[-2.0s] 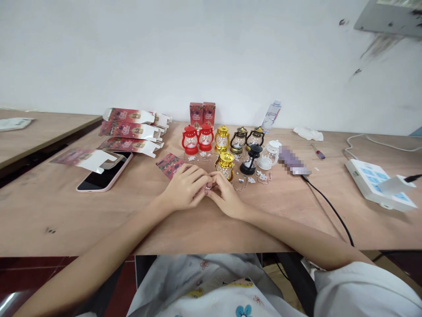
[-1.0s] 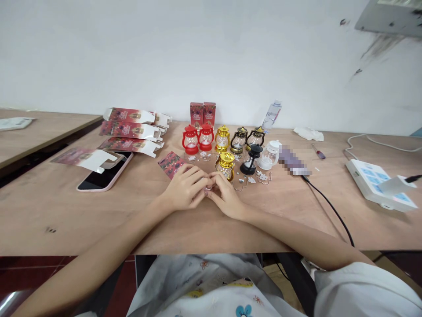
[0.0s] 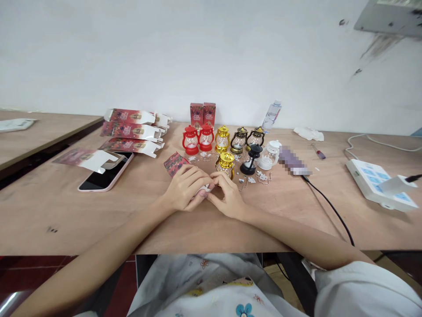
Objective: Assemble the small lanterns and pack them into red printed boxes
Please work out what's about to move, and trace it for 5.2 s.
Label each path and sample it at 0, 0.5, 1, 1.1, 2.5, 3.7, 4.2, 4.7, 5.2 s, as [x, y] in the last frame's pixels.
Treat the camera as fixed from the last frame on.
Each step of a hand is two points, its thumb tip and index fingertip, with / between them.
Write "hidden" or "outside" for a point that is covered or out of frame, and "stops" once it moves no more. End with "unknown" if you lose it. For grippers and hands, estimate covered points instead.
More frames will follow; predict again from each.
red printed box: [181, 169] [184, 174] [186, 176] [185, 175] [178, 169] [185, 174] [192, 164] [193, 159] [194, 154]
left hand: [204, 190]/[211, 186] [197, 192]/[208, 179] [193, 189]/[204, 177] [195, 192]/[206, 180] [203, 199]/[212, 186] [197, 200]/[210, 185] [199, 192]/[188, 161] unknown
right hand: [205, 193]/[210, 191] [205, 196]/[209, 193] [209, 192]/[206, 194] [207, 191]/[207, 192] [202, 196]/[212, 196] [201, 198]/[206, 179] [206, 197]/[210, 191] [206, 211]/[199, 220] [216, 184]/[223, 169]

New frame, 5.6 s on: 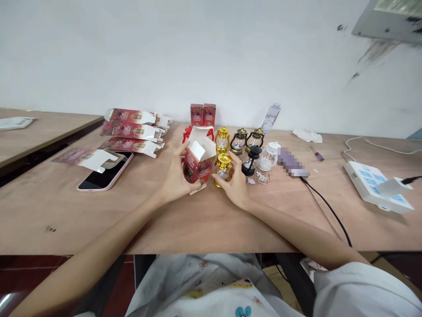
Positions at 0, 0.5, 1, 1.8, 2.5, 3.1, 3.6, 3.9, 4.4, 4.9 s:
red printed box: [198, 161] [195, 163] [198, 161] [206, 173] stops
gold lantern: [223, 170] [217, 150] [220, 133] [205, 147] [207, 157] [207, 167] [207, 166] [205, 166] [207, 166] hidden
left hand: [204, 181]/[190, 142] [201, 183]/[188, 139] [202, 182]/[188, 148] [208, 185]/[195, 156] [208, 187]/[201, 153] [206, 188]/[204, 155] [206, 188]/[204, 158] [207, 187]/[192, 145] [205, 187]/[204, 163] [206, 188]/[195, 154]
right hand: [215, 175]/[230, 152] [228, 127]/[212, 127] [222, 121]/[233, 114] [203, 160]/[204, 129] [209, 161]/[207, 157] [222, 151]/[211, 149] [204, 151]/[201, 121] [204, 152]/[193, 147] [206, 148]/[193, 151] [205, 157]/[192, 150]

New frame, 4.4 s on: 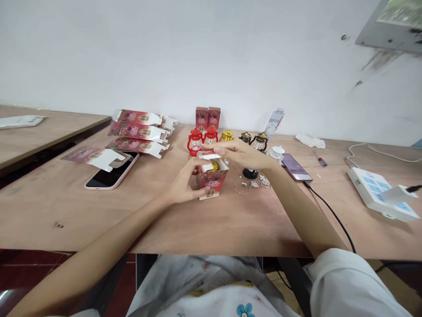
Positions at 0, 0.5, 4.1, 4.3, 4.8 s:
red printed box: [212, 176] [211, 176] [228, 120] stops
black lantern: [251, 171] [251, 171] [251, 171] [251, 169] [231, 173]
left hand: [209, 189]/[209, 165] [210, 189]/[202, 156] [220, 167]/[222, 162] [220, 191]/[225, 190] [222, 197]/[223, 178]
right hand: [213, 151]/[200, 153] [211, 159]/[198, 152] [268, 135]/[268, 131] [249, 152]/[257, 148] [247, 155]/[243, 160]

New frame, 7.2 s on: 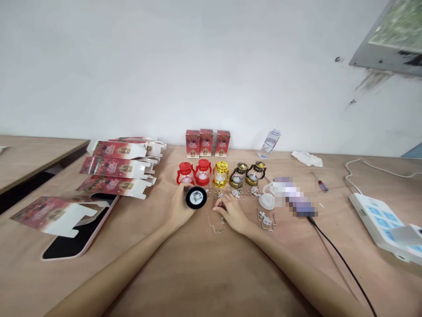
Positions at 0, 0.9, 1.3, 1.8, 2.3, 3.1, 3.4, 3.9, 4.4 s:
black lantern: [195, 197] [213, 210] [213, 215] [213, 215] [205, 213] [211, 220] [212, 222] [211, 217] [209, 211]
left hand: [200, 200]/[193, 189] [209, 211]/[202, 204] [213, 221]/[205, 206] [215, 229]/[211, 203] [207, 220]/[207, 202] [214, 227]/[211, 207] [214, 228]/[212, 208] [211, 224]/[211, 205] [209, 219]/[206, 200]
right hand: [213, 206]/[216, 209] [226, 215]/[225, 216] [226, 216]/[225, 219] [229, 219]/[224, 212] [222, 219]/[222, 220] [227, 224]/[221, 225] [222, 227]/[218, 228] [221, 228]/[214, 220] [232, 211]/[225, 205]

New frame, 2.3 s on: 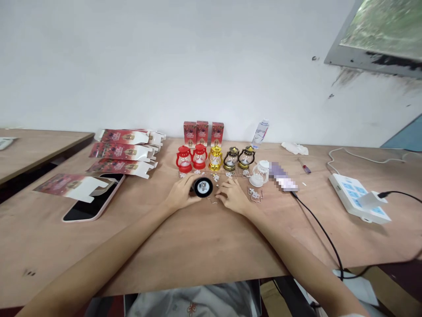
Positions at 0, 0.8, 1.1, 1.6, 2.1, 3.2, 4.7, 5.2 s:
black lantern: [202, 187] [207, 191] [208, 193] [207, 190] [205, 186] [207, 189] stops
left hand: [203, 194]/[203, 178] [209, 198]/[207, 182] [210, 199]/[208, 183] [207, 196]/[207, 181] [205, 193]/[203, 177] [205, 196]/[206, 180] stops
right hand: [217, 196]/[217, 196] [219, 190]/[214, 191] [216, 194]/[213, 195] [215, 196]/[209, 190] [225, 189]/[219, 184] [221, 191]/[221, 191] [220, 188]/[218, 188] [216, 193]/[212, 192]

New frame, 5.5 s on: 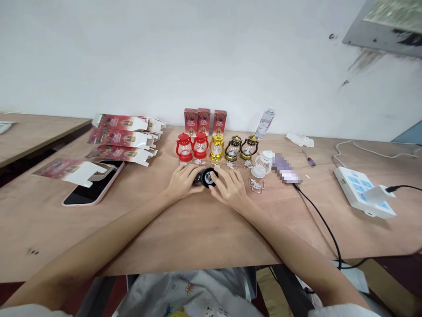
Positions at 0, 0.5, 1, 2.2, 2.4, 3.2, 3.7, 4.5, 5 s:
black lantern: [206, 178] [205, 173] [202, 169] [207, 178] stops
left hand: [205, 185]/[205, 168] [204, 180]/[202, 165] [200, 176]/[198, 163] [207, 184]/[206, 168] stops
right hand: [210, 186]/[208, 176] [214, 181]/[210, 170] [232, 183]/[222, 177] [219, 183]/[211, 183] [217, 182]/[209, 183] [213, 185]/[206, 184] [214, 185]/[205, 184] [209, 186]/[208, 180] [210, 184]/[210, 176]

